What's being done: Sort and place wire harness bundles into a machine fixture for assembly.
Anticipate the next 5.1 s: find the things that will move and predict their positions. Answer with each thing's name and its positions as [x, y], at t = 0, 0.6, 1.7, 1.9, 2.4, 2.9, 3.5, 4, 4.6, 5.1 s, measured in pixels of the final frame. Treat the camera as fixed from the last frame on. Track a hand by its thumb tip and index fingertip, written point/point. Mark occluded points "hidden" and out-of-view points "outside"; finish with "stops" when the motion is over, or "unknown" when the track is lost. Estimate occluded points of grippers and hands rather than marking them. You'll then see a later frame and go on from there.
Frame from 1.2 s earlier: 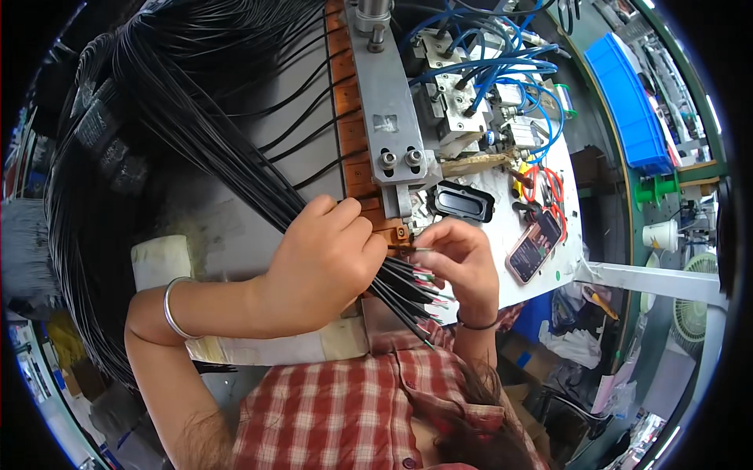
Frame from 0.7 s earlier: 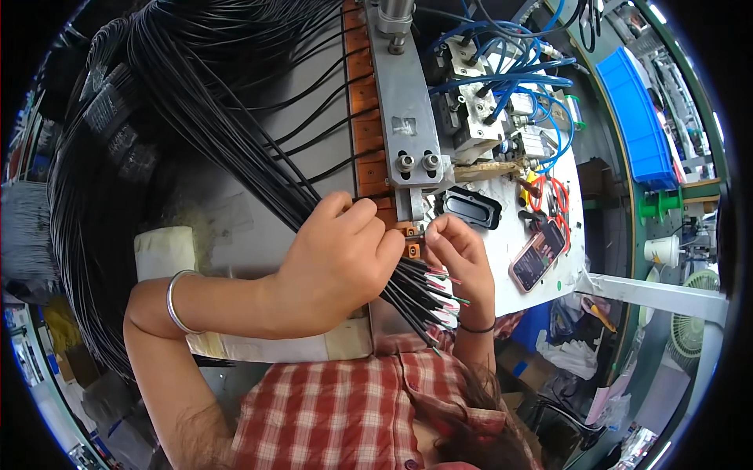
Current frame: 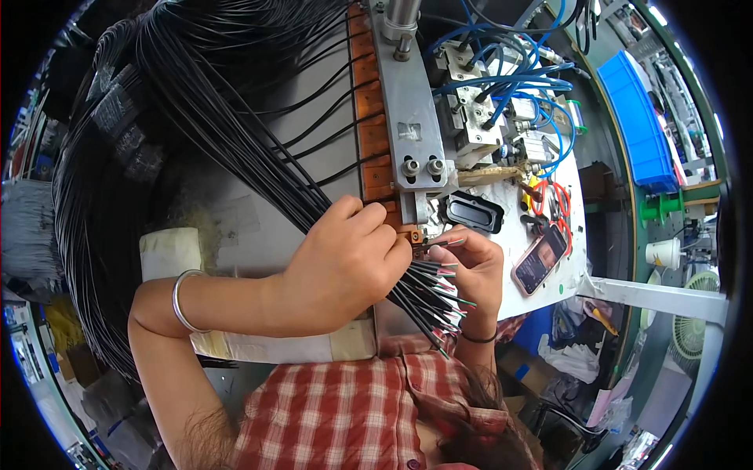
left hand: [367, 267]/[384, 254] [362, 274]/[377, 262] [371, 270]/[371, 266] [372, 267]/[373, 263] [367, 268]/[383, 256] [368, 265]/[377, 257] [374, 267]/[381, 258] [367, 258]/[377, 253] [370, 265]/[381, 258] [382, 267]/[385, 258]
right hand: [434, 248]/[434, 239] [438, 252]/[432, 246] [434, 237]/[434, 246] [435, 236]/[434, 245] [438, 244]/[440, 226] [431, 254]/[431, 249] [428, 240]/[434, 244] [432, 241]/[436, 234] [432, 264]/[428, 258] [435, 238]/[437, 241]

